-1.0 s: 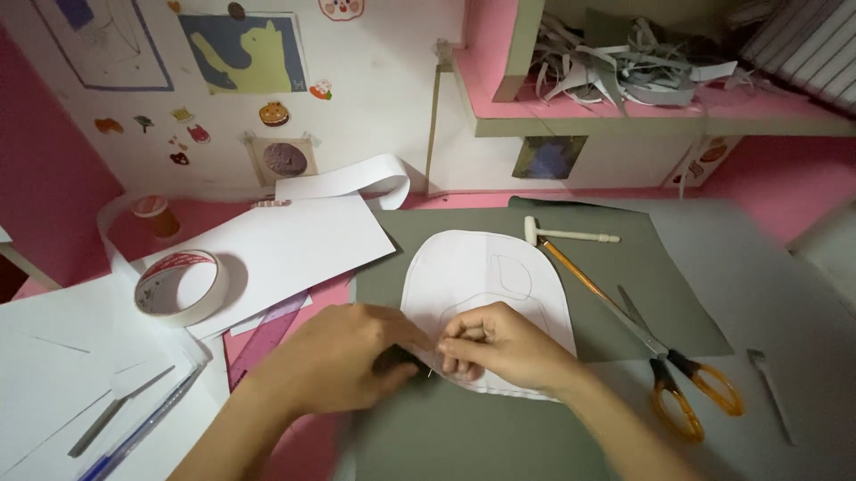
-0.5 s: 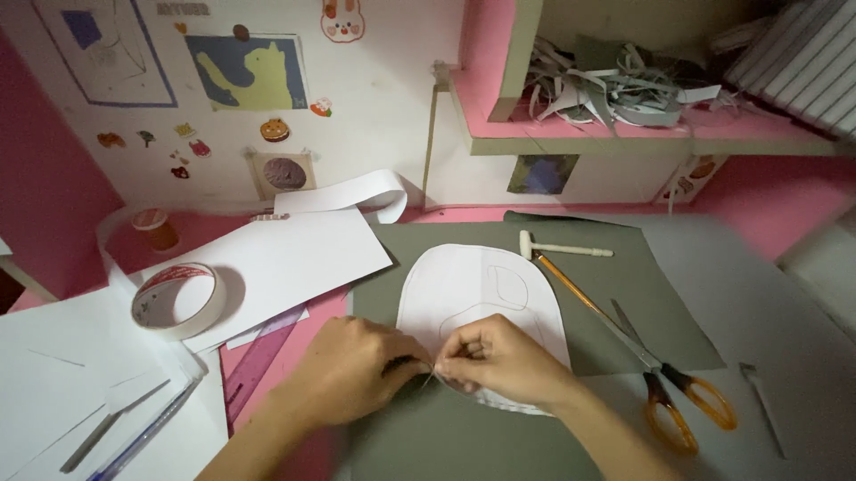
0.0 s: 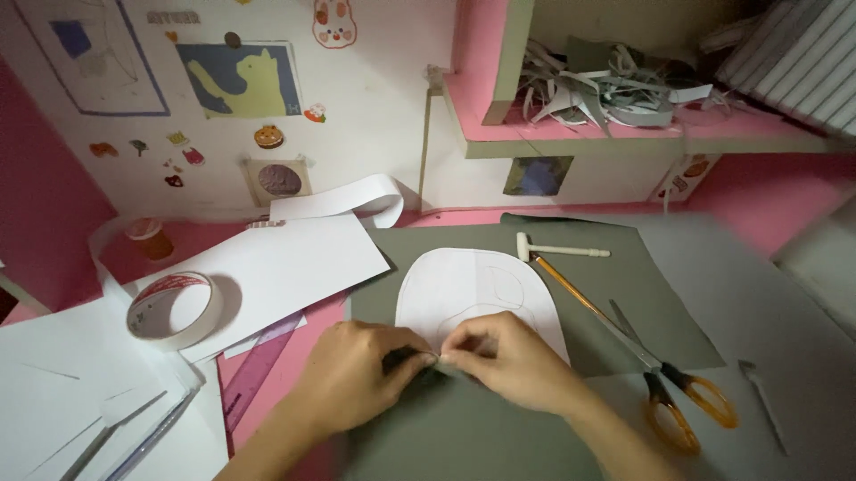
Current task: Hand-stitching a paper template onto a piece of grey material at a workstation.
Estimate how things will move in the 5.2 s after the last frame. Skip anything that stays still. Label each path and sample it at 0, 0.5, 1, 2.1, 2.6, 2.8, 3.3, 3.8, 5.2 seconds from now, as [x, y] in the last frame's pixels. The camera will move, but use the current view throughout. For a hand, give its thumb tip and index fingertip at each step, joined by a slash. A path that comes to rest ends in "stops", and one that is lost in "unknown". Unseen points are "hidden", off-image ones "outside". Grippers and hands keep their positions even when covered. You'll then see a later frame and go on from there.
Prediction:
white paper template on grey material piece: [480, 327] [483, 306] [466, 297] [460, 294] [460, 300] [461, 299] [461, 320] stops
sewing needle with thread: [437, 359] hidden hidden [665, 217] [442, 340] [451, 340] [509, 305] [443, 382] [440, 391]
left hand: [424, 359]/[426, 359] [420, 341]/[435, 351] [397, 313]/[400, 324] [416, 329]/[417, 334] [426, 345]/[434, 350] [431, 356]/[437, 363] [451, 402]/[466, 371] [431, 424]/[440, 359] [432, 414]/[428, 409]
right hand: [444, 355]/[446, 369] [445, 343]/[437, 354] [718, 235]/[743, 235] [675, 227]/[673, 228] [461, 346]/[451, 343] [461, 340]/[463, 354] [514, 290]/[513, 290] [454, 379]/[441, 381] [452, 389]/[444, 398]

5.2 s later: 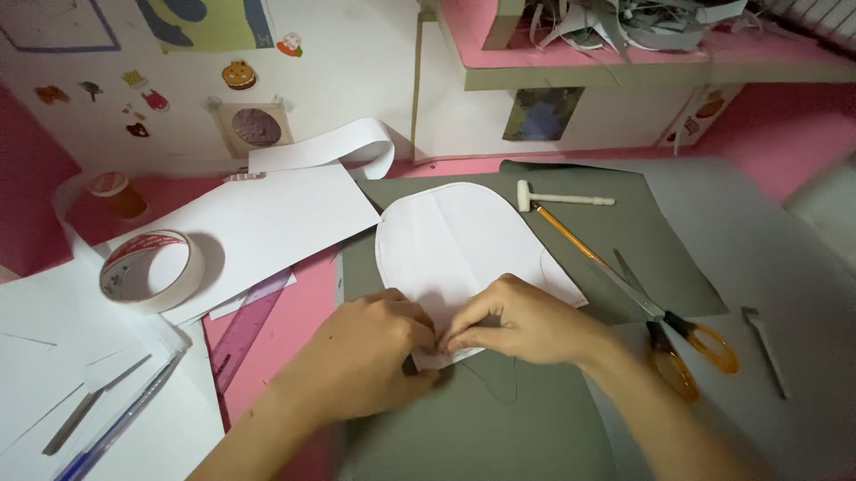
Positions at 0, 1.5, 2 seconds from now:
sewing needle with thread: [439, 347] [450, 338] [452, 332]
left hand: [432, 370]/[427, 366] [393, 341]/[415, 356] [437, 329]/[434, 330]
right hand: [451, 345]/[444, 354] [458, 329]/[453, 342] [452, 324]/[467, 341]

